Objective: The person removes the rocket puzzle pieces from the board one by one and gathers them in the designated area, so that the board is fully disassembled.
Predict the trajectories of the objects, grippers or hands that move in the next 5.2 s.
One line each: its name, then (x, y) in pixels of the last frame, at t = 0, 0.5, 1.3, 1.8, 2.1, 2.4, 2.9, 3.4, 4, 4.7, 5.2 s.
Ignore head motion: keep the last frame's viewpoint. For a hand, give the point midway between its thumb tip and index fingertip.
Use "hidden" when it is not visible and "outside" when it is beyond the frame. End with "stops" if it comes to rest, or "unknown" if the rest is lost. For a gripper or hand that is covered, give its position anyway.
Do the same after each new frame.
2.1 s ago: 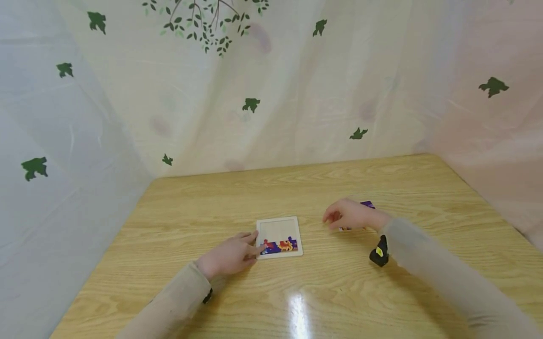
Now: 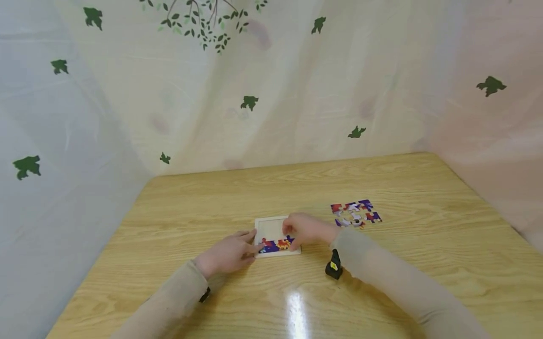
orange and purple puzzle piece: (288, 242) (288, 242) (287, 242) (288, 241) (288, 240) (288, 236) (302, 226) (319, 226) (354, 223) (385, 230) (385, 234)
left hand: (260, 253) (270, 249) (275, 251) stops
right hand: (288, 244) (289, 245) (288, 244) (287, 245) (287, 244) (288, 238) (299, 225) (317, 222) (351, 221) (383, 226) (383, 230)

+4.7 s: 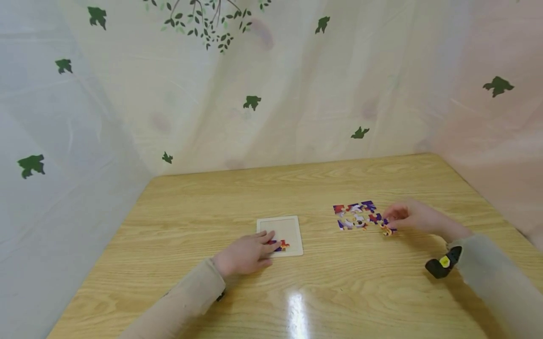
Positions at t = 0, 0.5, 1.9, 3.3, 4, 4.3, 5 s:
right hand: (385, 223) (386, 227) (383, 229) (318, 231) (290, 238) (283, 238) (278, 243)

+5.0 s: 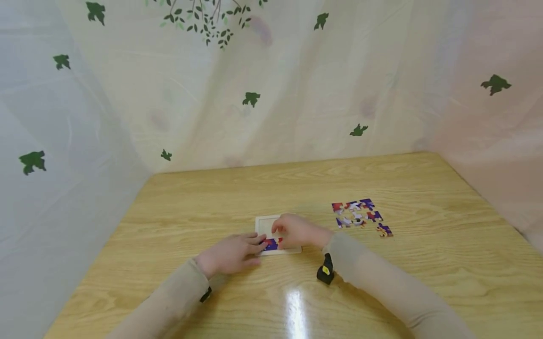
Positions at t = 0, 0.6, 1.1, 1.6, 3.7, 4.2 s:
purple and red puzzle piece: (276, 244) (278, 242) (278, 242) (276, 242) (361, 218) (368, 226)
right hand: (276, 242) (277, 245) (276, 244) (277, 245) (360, 219) (366, 229)

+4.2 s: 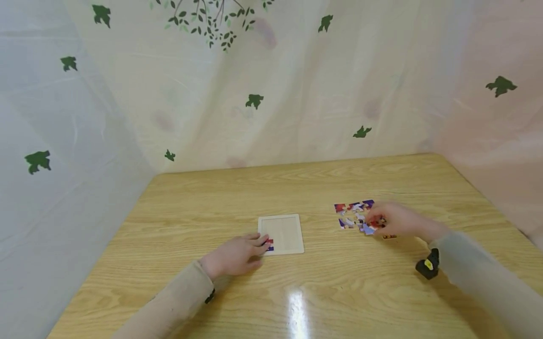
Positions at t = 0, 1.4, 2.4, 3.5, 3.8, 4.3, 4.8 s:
purple and red puzzle piece: (371, 227) (370, 238) (370, 231) stops
right hand: (369, 230) (368, 238) (329, 228) (272, 237) (271, 242) stops

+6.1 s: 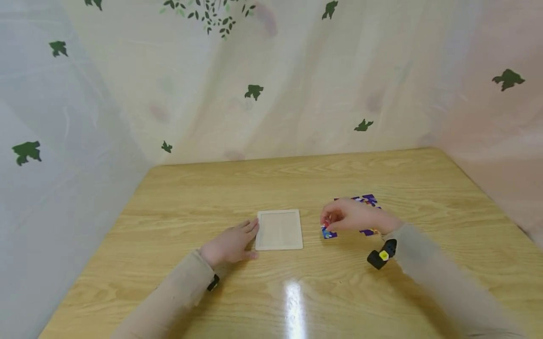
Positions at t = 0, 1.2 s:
blue and red puzzle piece: (328, 231) (352, 233)
right hand: (325, 227) (348, 230)

